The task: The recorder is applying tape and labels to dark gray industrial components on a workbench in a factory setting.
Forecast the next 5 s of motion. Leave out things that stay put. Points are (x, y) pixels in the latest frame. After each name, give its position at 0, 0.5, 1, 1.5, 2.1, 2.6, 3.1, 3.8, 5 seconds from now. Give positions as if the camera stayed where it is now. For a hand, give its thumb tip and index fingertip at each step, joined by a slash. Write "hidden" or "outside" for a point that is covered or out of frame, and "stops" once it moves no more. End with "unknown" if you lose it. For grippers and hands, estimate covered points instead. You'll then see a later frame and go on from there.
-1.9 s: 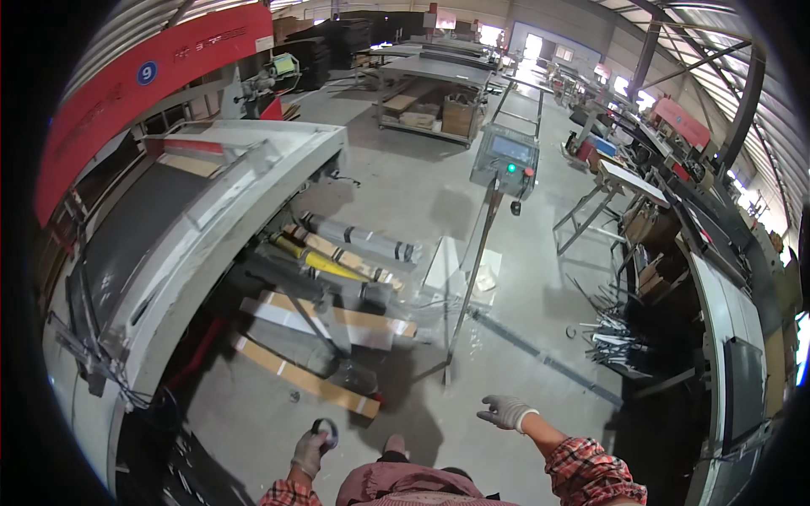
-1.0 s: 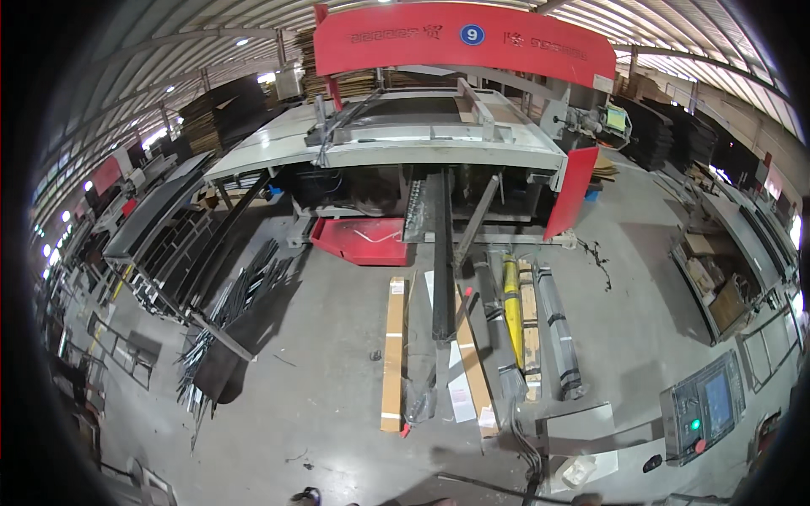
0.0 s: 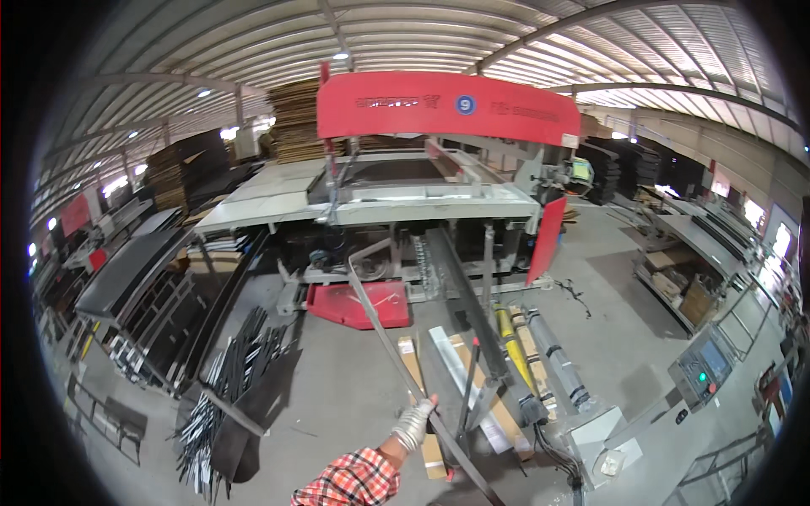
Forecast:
roll of dark tape with blue and white core: (365, 499) (348, 472) (367, 417) (389, 364) (393, 283) (404, 306) (406, 310) (409, 317) (378, 355)
long metal rod with hooked end: (418, 395) (463, 357) (429, 305) (415, 264) (388, 243) (380, 221) (383, 225) (446, 234) (387, 245)
left hand: (432, 398)/(435, 413) (347, 459)/(349, 459) (365, 408)/(364, 419) (385, 356)/(389, 358) (386, 280)/(387, 267) (399, 296)/(399, 299) unknown
right hand: outside (511, 478)/(516, 482) (479, 430)/(485, 439) (459, 351)/(468, 362) (437, 308)/(444, 313) (414, 254)/(422, 272) (420, 253)/(429, 272) (523, 269)/(534, 297) (437, 289)/(444, 308)

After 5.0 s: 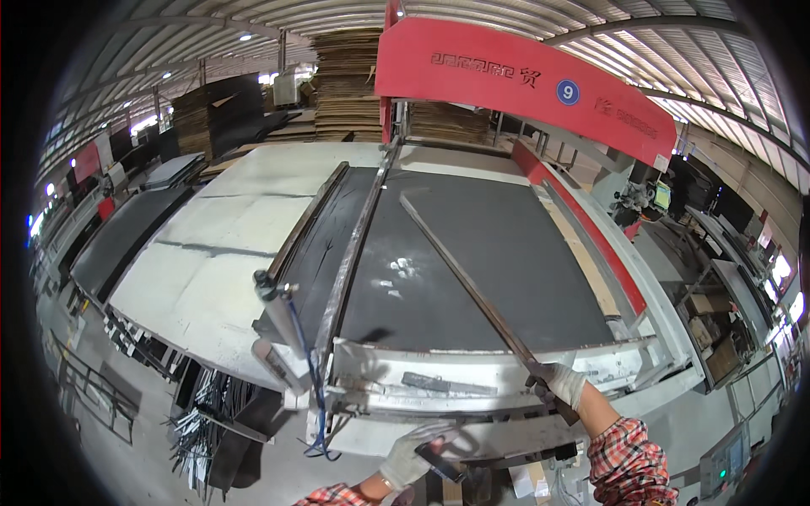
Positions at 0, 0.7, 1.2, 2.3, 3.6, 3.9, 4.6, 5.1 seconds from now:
roll of dark tape with blue and white core: (445, 453) outside hidden outside outside (423, 461) outside outside
long metal rod with hooked end: (478, 297) (463, 465) (461, 503) (464, 436) (485, 472) (513, 486) outside outside
left hand: (447, 444)/(457, 433) outside outside outside outside (406, 453)/(403, 442) (352, 505)/(347, 500) outside
right hand: (531, 366)/(532, 387) outside outside outside outside outside unknown

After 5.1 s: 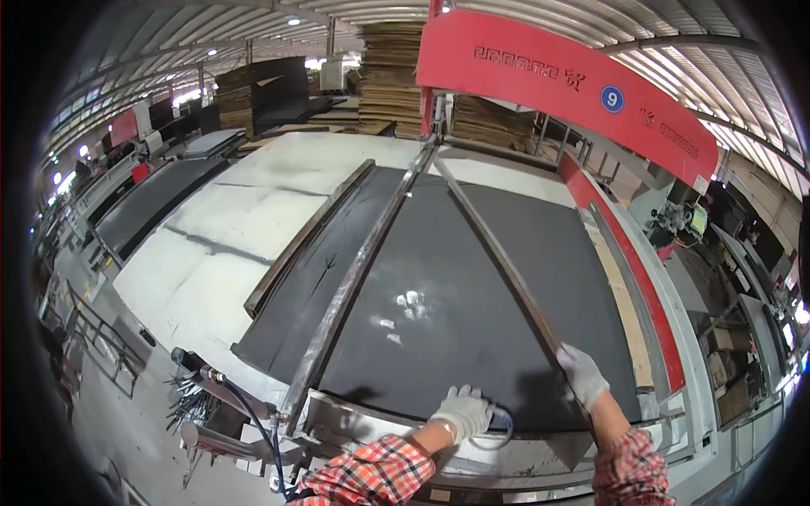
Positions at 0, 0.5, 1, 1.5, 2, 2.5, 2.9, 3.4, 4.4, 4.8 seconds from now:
roll of dark tape with blue and white core: (491, 426) (494, 430) (495, 432) (517, 317) (507, 279) (512, 411) (370, 503) outside outside outside
long metal rod with hooked end: (516, 280) (497, 274) (584, 387) (582, 396) (580, 447) (568, 388) (611, 426) outside outside outside
left hand: (492, 412)/(486, 402) (488, 419)/(480, 405) (488, 422)/(479, 407) (516, 299)/(520, 294) (511, 269)/(509, 264) (515, 393)/(523, 392) (372, 493)/(378, 491) outside outside outside
right hand: (560, 354)/(553, 359) (553, 322)/(551, 335) outside outside outside (582, 460)/(581, 448) (638, 487)/(635, 471) outside outside outside

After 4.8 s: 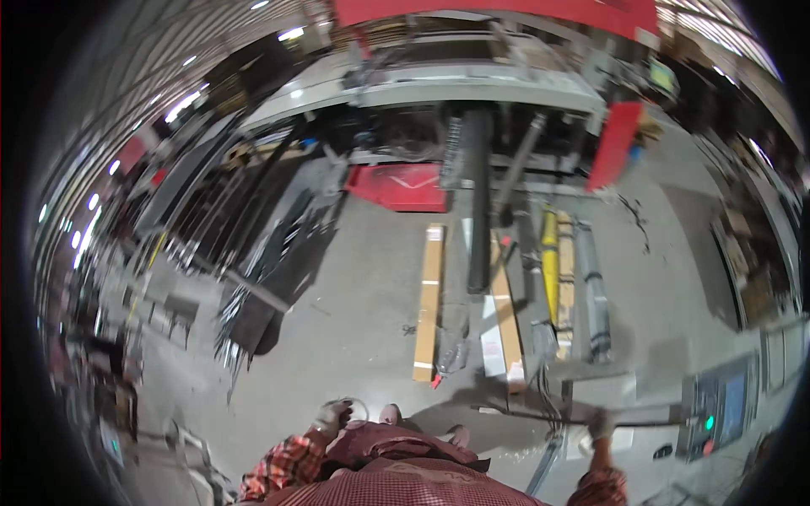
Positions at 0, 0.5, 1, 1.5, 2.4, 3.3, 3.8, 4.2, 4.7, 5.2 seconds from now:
roll of dark tape with blue and white core: (352, 412) (268, 396) (221, 321) hidden hidden hidden (493, 461) (629, 483) (723, 439) (761, 381)
long metal rod with hooked end: (582, 421) (593, 368) (599, 314) (599, 314) (599, 314) (599, 314) (599, 314) (599, 314) hidden hidden
left hand: (348, 402)/(354, 403) (266, 387)/(267, 388) (215, 314)/(220, 319) (262, 291)/(271, 296) (306, 242)/(313, 249) (338, 315)/(343, 326) (514, 446)/(528, 455) (641, 472)/(643, 477) (725, 427)/(722, 431) (762, 371)/(757, 375)
right hand: (589, 415)/(597, 408) (508, 421)/(511, 416) (447, 359)/(448, 359) (363, 128)/(370, 122) (315, 172)/(316, 174) (378, 387)/(393, 388) (499, 477)/(489, 463) (621, 486)/(637, 484) (722, 442)/(729, 432) (757, 388)/(758, 382)

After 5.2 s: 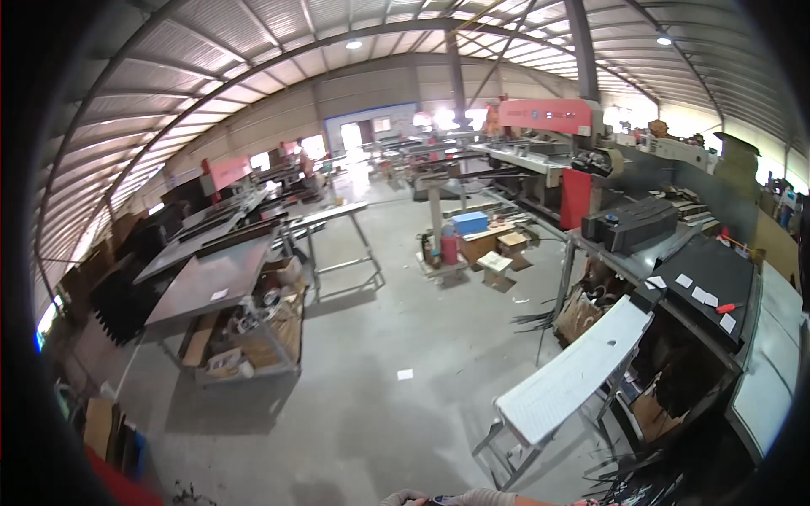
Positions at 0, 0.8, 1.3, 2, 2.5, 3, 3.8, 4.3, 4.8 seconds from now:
roll of dark tape with blue and white core: (443, 501) (613, 404) (606, 412) (674, 332) (671, 330) (668, 299) (657, 352) (622, 320) (654, 298)
labeled bundle of long dark gray foam strips: (668, 267) (668, 267) (668, 267) (668, 267) (670, 282) (661, 282) stops
left hand: (425, 499)/(430, 499) (378, 385)/(378, 390) (496, 293)/(496, 298) (611, 297)/(611, 306) (642, 310)/(639, 309) (648, 296)/(640, 303) (633, 304)/(631, 306) (629, 313)/(622, 324) (648, 313)/(657, 303)
right hand: outside/(445, 505) (600, 403)/(611, 397) (591, 409)/(604, 408) (663, 326)/(664, 331) (660, 321)/(662, 336) (662, 297)/(666, 304) (654, 345)/(654, 352) (632, 305)/(660, 303) (658, 289)/(672, 289)

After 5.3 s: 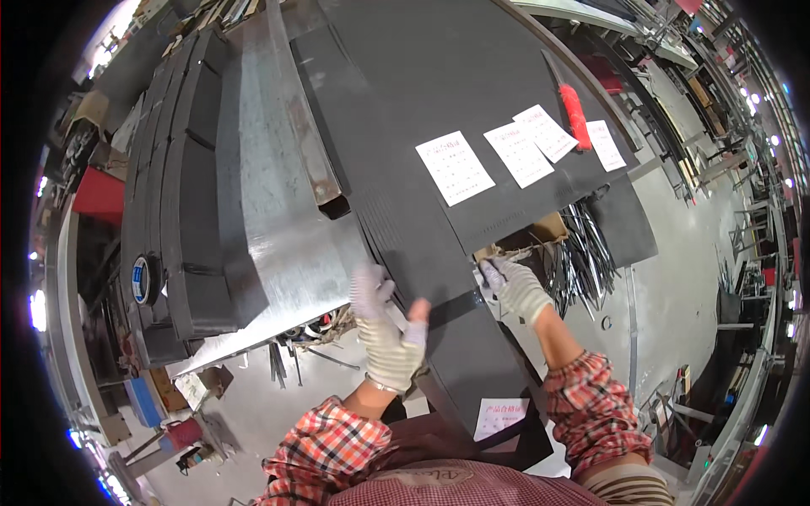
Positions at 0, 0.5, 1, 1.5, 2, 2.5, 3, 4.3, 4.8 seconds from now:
roll of dark tape with blue and white core: (490, 277) (501, 274) (507, 302) (498, 279) (407, 342) (468, 300) (498, 288) (513, 278) (519, 271)
labeled bundle of long dark gray foam strips: (428, 266) (432, 284) (464, 332) (471, 346) (471, 346) (471, 346) (472, 344) (498, 399) (487, 398)
left hand: (464, 326)/(429, 281) (430, 316)/(395, 296) (432, 320)/(394, 299) (409, 332)/(398, 337) (392, 321)/(400, 323) (467, 312)/(454, 279) (452, 333)/(397, 295) (410, 296)/(394, 281) (373, 332)/(365, 338)
right hand: (486, 281)/(490, 278) (466, 293)/(488, 283) (490, 309)/(503, 284) (489, 295)/(490, 280) (426, 347)/(460, 272) (475, 314)/(472, 275) (489, 299)/(493, 288) (509, 260)/(506, 266) (515, 305)/(479, 266)

